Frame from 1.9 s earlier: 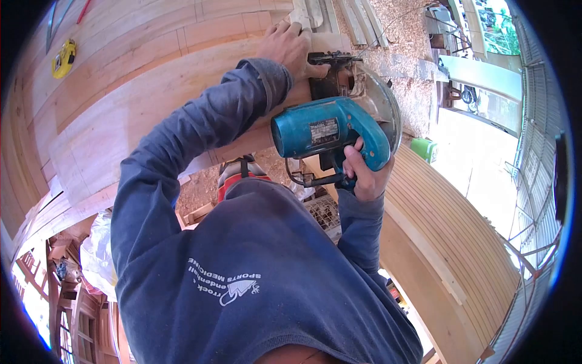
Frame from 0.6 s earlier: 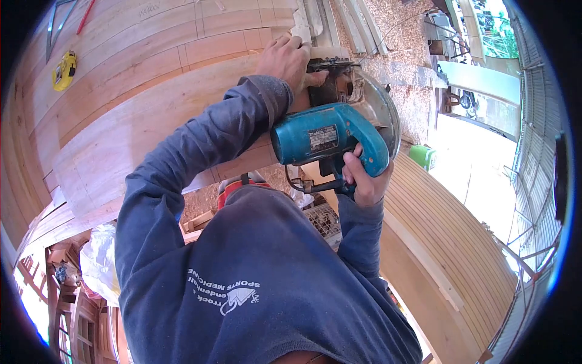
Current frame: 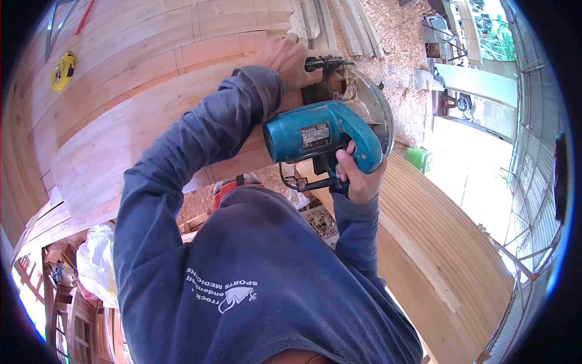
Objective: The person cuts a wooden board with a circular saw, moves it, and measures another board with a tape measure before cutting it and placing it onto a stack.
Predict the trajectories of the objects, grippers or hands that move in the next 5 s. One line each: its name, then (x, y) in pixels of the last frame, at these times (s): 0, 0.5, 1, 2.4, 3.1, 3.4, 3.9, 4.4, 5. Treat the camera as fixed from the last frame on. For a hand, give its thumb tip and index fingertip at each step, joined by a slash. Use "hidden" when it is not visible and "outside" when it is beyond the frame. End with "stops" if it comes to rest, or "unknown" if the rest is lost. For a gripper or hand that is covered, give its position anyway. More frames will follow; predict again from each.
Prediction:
teal circular saw: (331, 127) (330, 120) (328, 108) (341, 80) (343, 85) (407, 123) (444, 148) (452, 154) (456, 153)
wide pale wooden board: (168, 126) (166, 126) (165, 124) (219, 139) (191, 177) (197, 129) (156, 141) (448, 350) (164, 104)
left hand: (321, 71)/(298, 56) (318, 67)/(293, 57) (317, 57)/(298, 38) (225, 52)/(225, 51) (227, 83)/(224, 76) (214, 83)/(203, 82) (315, 83)/(311, 74) (542, 171)/(542, 103) (26, 237)/(24, 216)
right hand: (341, 151)/(348, 151) (340, 143)/(349, 143) (340, 132)/(349, 132) (325, 93)/(325, 84) (327, 110)/(332, 84) (404, 153)/(412, 133) (441, 172)/(449, 157) (444, 174)/(453, 160) (451, 176)/(458, 160)

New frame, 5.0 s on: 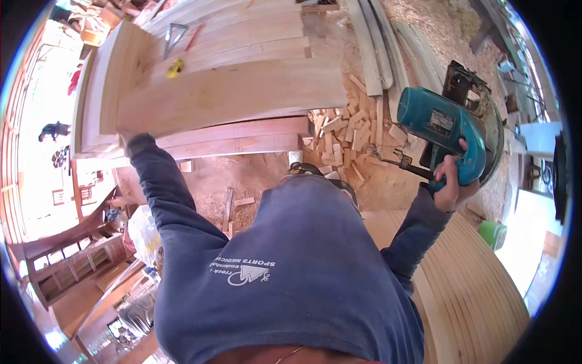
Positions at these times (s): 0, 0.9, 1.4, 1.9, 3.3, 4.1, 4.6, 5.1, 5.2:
teal circular saw: (452, 126) (322, 125) (325, 128) (322, 128) (319, 125) stops
wide pale wooden board: (232, 94) (229, 93) (231, 107) stops
left hand: (117, 119)/(122, 114) (298, 77)/(292, 58) (323, 99)/(311, 64) (323, 95)/(313, 64) (324, 94)/(308, 62) (324, 92)/(312, 61) (323, 91)/(310, 63) (325, 91)/(312, 67) (325, 91)/(312, 67)
right hand: (451, 157)/(463, 139) (322, 150)/(329, 135) (330, 149)/(336, 137) (324, 144)/(331, 144) (324, 144)/(329, 144) (324, 142)/(331, 141) stops

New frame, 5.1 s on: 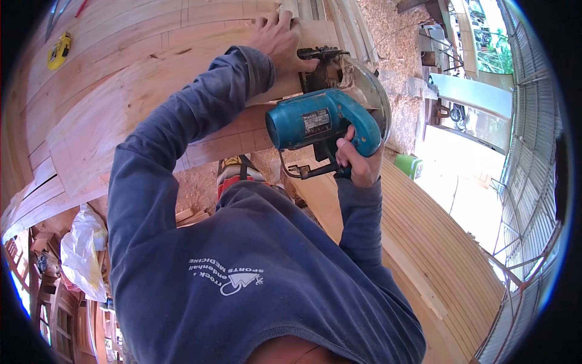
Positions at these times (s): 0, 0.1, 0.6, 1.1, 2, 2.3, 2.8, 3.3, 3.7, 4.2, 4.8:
wide pale wooden board: (162, 91) (162, 91) (161, 91) (158, 93) (160, 106) (160, 108) (162, 112) (148, 120) (149, 122) (153, 130) (158, 138)
left hand: (312, 63)/(292, 27) (313, 63)/(292, 28) (312, 59)/(289, 24) (312, 58)/(289, 32) (315, 57)/(291, 38) (317, 58)/(291, 44) (318, 59)/(290, 50) (292, 59)/(289, 47) (287, 62)/(287, 51) (289, 71)/(287, 57) (290, 77)/(289, 64)

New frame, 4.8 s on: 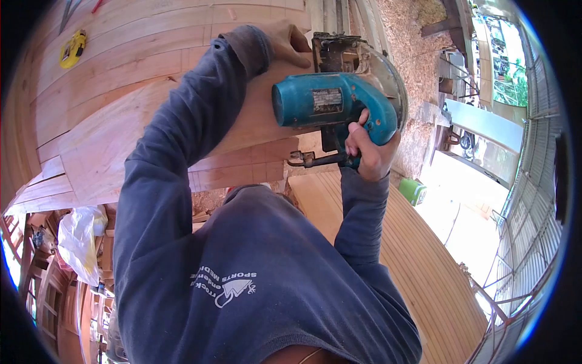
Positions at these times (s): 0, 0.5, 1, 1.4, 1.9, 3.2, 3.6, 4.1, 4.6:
teal circular saw: (343, 96) (342, 95) (345, 105) (388, 63) hidden outside stops
wide pale wooden board: (159, 114) (162, 121) (164, 131) (139, 133) (146, 135) (169, 114) (178, 153) (135, 229) (73, 286)
left hand: (305, 65)/(305, 54) (310, 71)/(307, 64) (307, 70)/(304, 68) (260, 53)/(267, 48) (259, 54)/(266, 46) (57, 162)/(55, 162) (107, 237)/(113, 234) (103, 267)/(112, 252) (104, 316)/(101, 305)
right hand: (354, 123)/(361, 121) (353, 123)/(361, 119) (354, 134)/(360, 118) (401, 80)/(405, 58) outside (323, 44)/(323, 35) (305, 10)/(306, 16) (189, 79)/(228, 63) unknown

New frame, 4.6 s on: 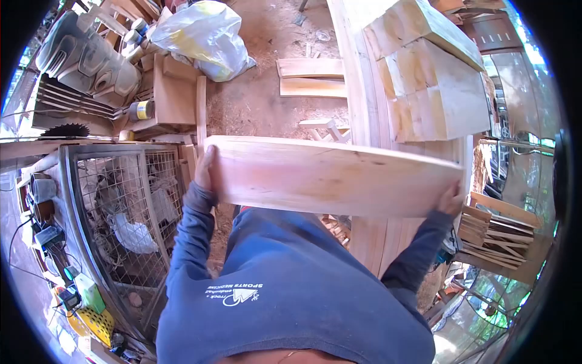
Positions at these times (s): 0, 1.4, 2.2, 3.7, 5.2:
wide pale wooden board: (332, 177) (447, 89) (457, 74) stops
thick tan wooden board: hidden hidden hidden (303, 57) (358, 151)
left hand: (210, 147)/(225, 143) (438, 90)/(435, 86) (355, 49)/(351, 53) (285, 59)/(282, 62) (356, 59)/(362, 69)
right hand: (456, 178)/(457, 183) (476, 93)/(470, 91) (478, 89)/(478, 91) (300, 66)/(293, 75) (330, 221)/(337, 214)

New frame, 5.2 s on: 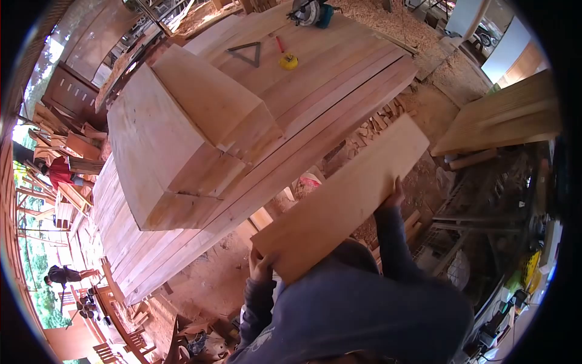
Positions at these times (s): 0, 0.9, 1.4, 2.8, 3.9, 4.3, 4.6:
thick tan wooden board: (341, 196) (338, 119) (337, 121) (330, 124) (337, 122) stops
left hand: (274, 254)/(271, 238) (243, 211)/(236, 199) (186, 230)/(158, 221) (216, 229)/(197, 220) (219, 199)/(202, 185) (228, 200)/(215, 185) (232, 203)/(220, 188)
right hand: (398, 177)/(385, 169) (348, 136)/(345, 138) (293, 129)/(299, 119) (286, 132)/(294, 120) stops

